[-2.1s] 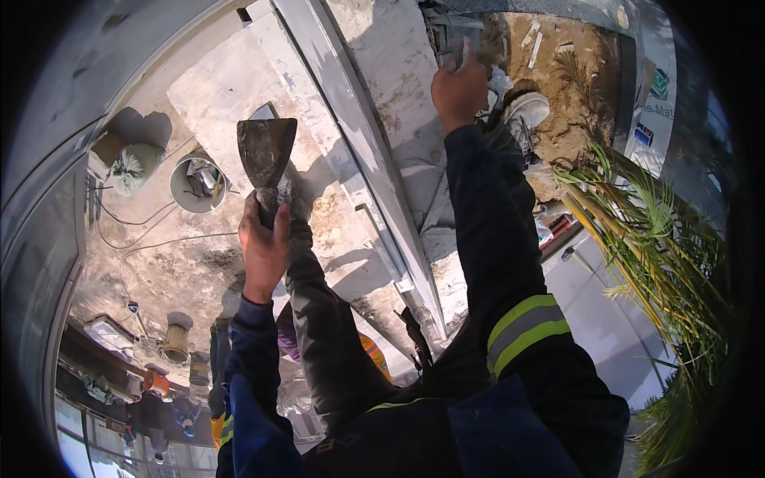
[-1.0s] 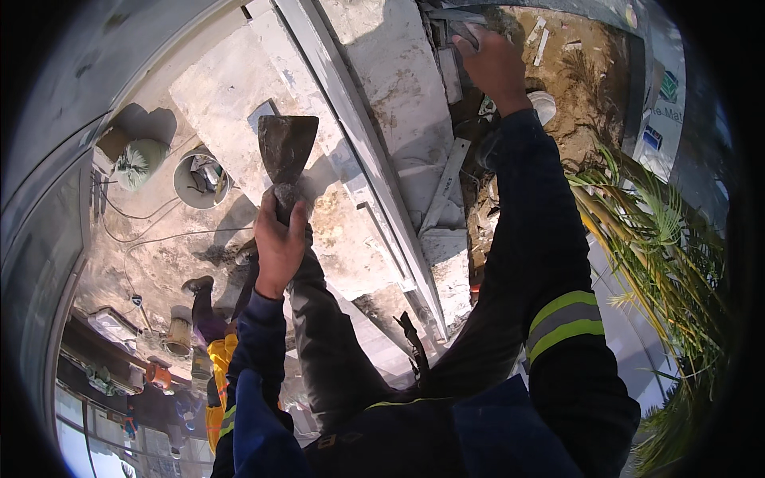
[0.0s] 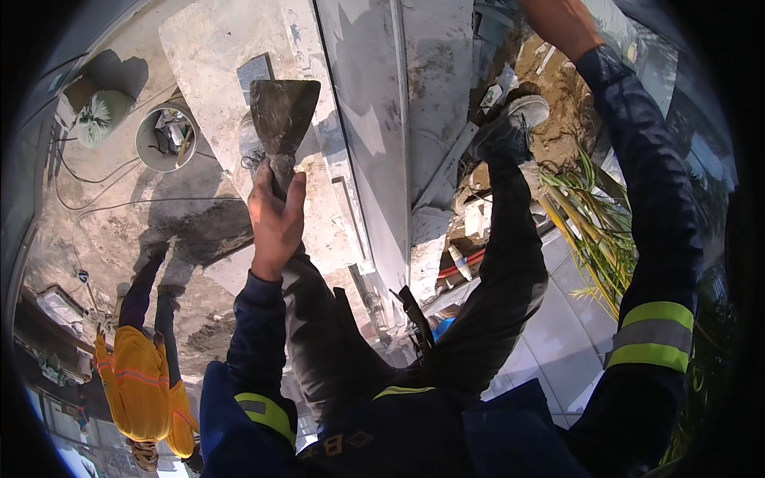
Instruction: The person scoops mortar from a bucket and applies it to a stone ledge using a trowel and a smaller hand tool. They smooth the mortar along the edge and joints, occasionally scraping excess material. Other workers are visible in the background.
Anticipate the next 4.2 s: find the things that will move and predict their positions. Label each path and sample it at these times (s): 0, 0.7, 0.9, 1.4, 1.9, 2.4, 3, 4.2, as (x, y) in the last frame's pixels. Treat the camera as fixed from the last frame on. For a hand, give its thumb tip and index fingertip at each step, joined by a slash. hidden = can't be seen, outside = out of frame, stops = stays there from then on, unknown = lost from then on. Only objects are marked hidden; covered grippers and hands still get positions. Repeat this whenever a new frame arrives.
wide metal putty knife: (282, 134) (287, 125) (299, 121) (321, 119) (351, 115) (514, 329) hidden (615, 472)
narrow metal putty knife: hidden (487, 28) (492, 26) (495, 46) (508, 97) (621, 289) hidden (613, 469)
left hand: (297, 172)/(286, 165) (298, 171)/(290, 162) (314, 165)/(306, 160) (334, 167)/(324, 162) (350, 168)/(350, 172) (463, 411)/(443, 357) unknown
right hand: (522, 1)/outside (483, 39)/(496, 34) (486, 32)/(498, 30) (490, 53)/(495, 54) (508, 102)/(506, 91) (629, 297)/(615, 274) unknown

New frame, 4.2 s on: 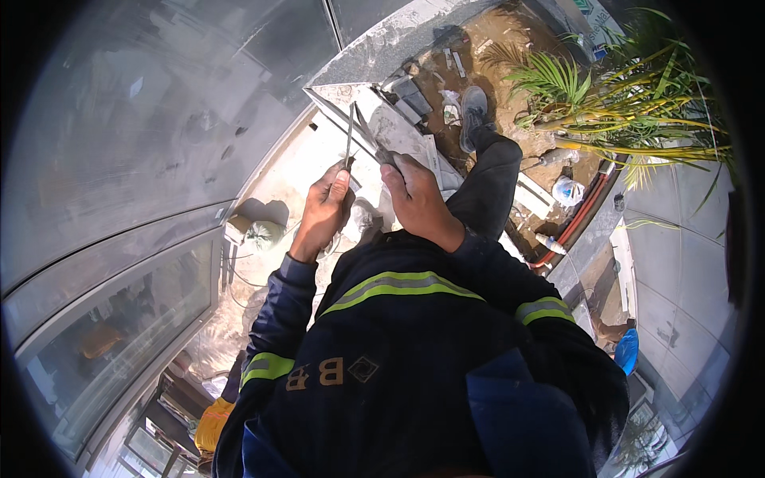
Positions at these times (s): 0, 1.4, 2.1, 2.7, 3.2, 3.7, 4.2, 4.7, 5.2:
wide metal putty knife: (349, 142) (303, 150) (311, 134) (344, 160) (308, 216) (317, 275) (332, 262) (331, 256) (339, 256)
narrow metal putty knife: (373, 143) (351, 168) (393, 143) (360, 140) (429, 111) (408, 92) (399, 89) (397, 93) (410, 80)
left hand: (348, 172)/(361, 170) (303, 180)/(317, 174) (310, 170)/(289, 151) (343, 193)/(324, 166) (313, 233)/(301, 228) (325, 286)/(311, 284) (338, 272)/(324, 272) (337, 266)/(325, 266) (344, 267)/(334, 265)
right hand: (389, 162)/(391, 165) (357, 192)/(363, 174) (396, 183)/(393, 165) (378, 155)/(374, 160) (433, 117)/(431, 107) (408, 94)/(411, 86) (400, 94)/(403, 85) (402, 97)/(404, 88) (411, 85)/(412, 76)

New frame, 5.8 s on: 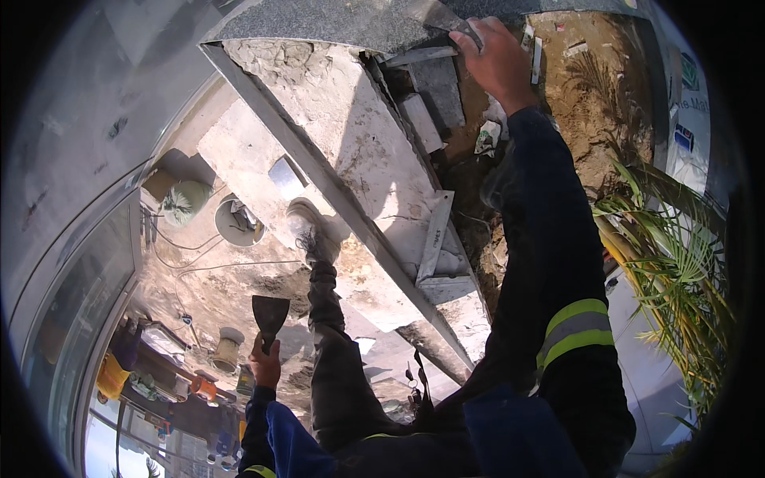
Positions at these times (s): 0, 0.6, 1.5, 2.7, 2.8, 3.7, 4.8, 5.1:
wide metal putty knife: (269, 320) (265, 315) (258, 319) (210, 452) (178, 459) outside (171, 385) (94, 396)
narrow metal putty knife: (453, 24) (450, 36) (453, 79) (228, 361) (121, 404) outside hidden hidden
left hand: (277, 343)/(264, 334) (271, 341)/(258, 331) (266, 342)/(255, 332) (237, 466)/(245, 430) outside/(236, 450) outside/(166, 473) (183, 389)/(188, 386) (122, 406)/(122, 401)
right hand: (451, 42)/(466, 25) (449, 54)/(467, 42) (452, 87)/(457, 69) (234, 415)/(266, 328) (159, 453)/(189, 379) outside/(135, 475) unknown

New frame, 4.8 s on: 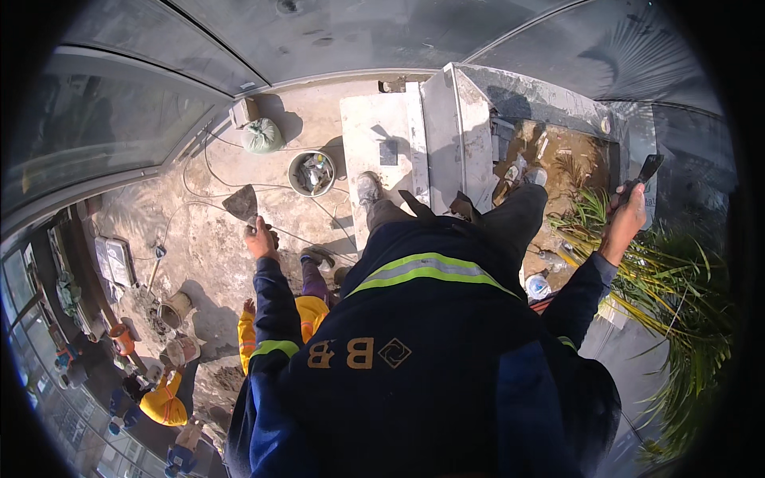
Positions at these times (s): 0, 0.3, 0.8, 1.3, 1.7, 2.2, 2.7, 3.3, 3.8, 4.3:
wide metal putty knife: (245, 208) (257, 105) (388, 12) (483, 72) (469, 88) (472, 89) (467, 91) stops
narrow metal putty knife: (644, 174) (670, 191) (522, 170) (498, 93) (474, 86) (481, 88) (480, 91) (491, 88) (484, 87) (479, 84)
left hand: (260, 216)/(260, 220) (281, 135)/(279, 134) (381, 36)/(383, 42) (468, 71)/(464, 76) (461, 90)/(454, 95) (464, 92)/(459, 96) (461, 92)/(457, 98) (462, 92)/(457, 96) (461, 95)/(454, 99) (460, 96)/(455, 102)
right hand: (640, 183)/(623, 189) (662, 194)/(648, 196) (521, 176)/(509, 184) (499, 98)/(501, 99) (471, 92)/(475, 93) (473, 93)/(481, 95) (470, 95)/(476, 98) (482, 92)/(486, 95) (477, 89)/(483, 92) (472, 88)/(479, 88)

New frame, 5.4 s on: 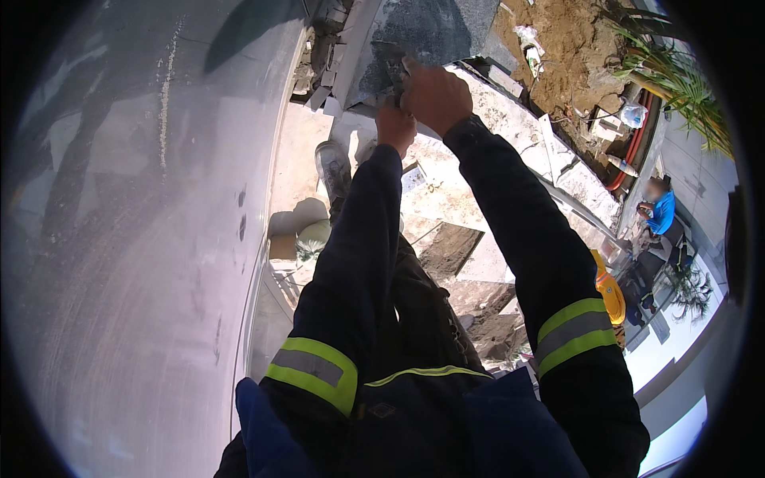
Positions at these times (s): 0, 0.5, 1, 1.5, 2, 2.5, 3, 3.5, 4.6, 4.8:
narrow metal putty knife: (400, 65) (411, 100) (411, 88) (414, 83) (400, 59) (417, 46) (404, 65) (409, 86) (421, 81) (414, 90)
right hand: (407, 88)/(411, 74) (419, 119)/(426, 110) (423, 105)/(431, 101) (420, 93)/(429, 86) (408, 84)/(415, 77) (416, 72)/(426, 65) (409, 90)/(418, 85) (411, 97)/(419, 86) (426, 103)/(433, 91) (420, 102)/(429, 91)

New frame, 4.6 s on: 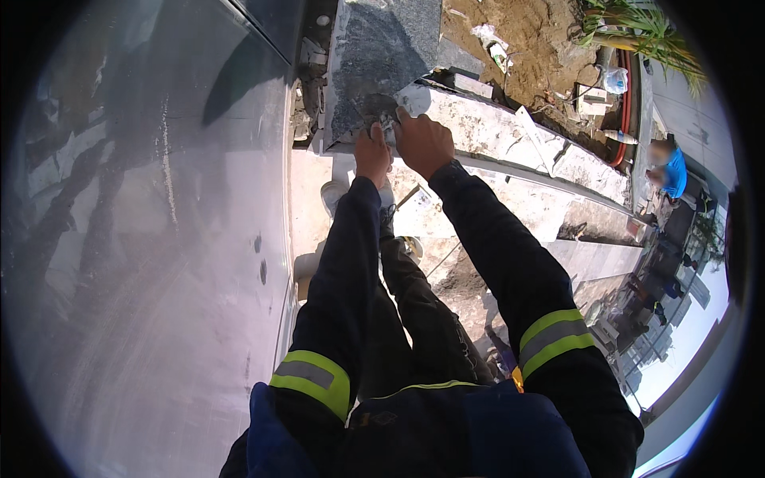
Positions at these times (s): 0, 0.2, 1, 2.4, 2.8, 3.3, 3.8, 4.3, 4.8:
wide metal putty knife: (371, 103) (369, 104) (352, 101) (362, 115) (360, 105) (359, 112) (350, 116) (352, 114) (357, 179)
narrow metal putty knife: (390, 108) (386, 117) (414, 104) (364, 129) (367, 89) (382, 105) (374, 124) (369, 120) (457, 161)
left hand: (378, 123)/(382, 132) (378, 123)/(382, 132) (361, 121)/(377, 131) (380, 135)/(376, 147) (379, 132)/(380, 146) (369, 134)/(371, 143) (368, 135)/(370, 144) (368, 136)/(372, 145) (363, 223)/(359, 227)
right hand: (398, 127)/(403, 114) (393, 128)/(401, 115) (420, 123)/(423, 105) (367, 133)/(372, 123) (379, 119)/(378, 100) (388, 123)/(389, 109) (384, 138)/(386, 121) (380, 131)/(383, 117) (468, 175)/(450, 188)

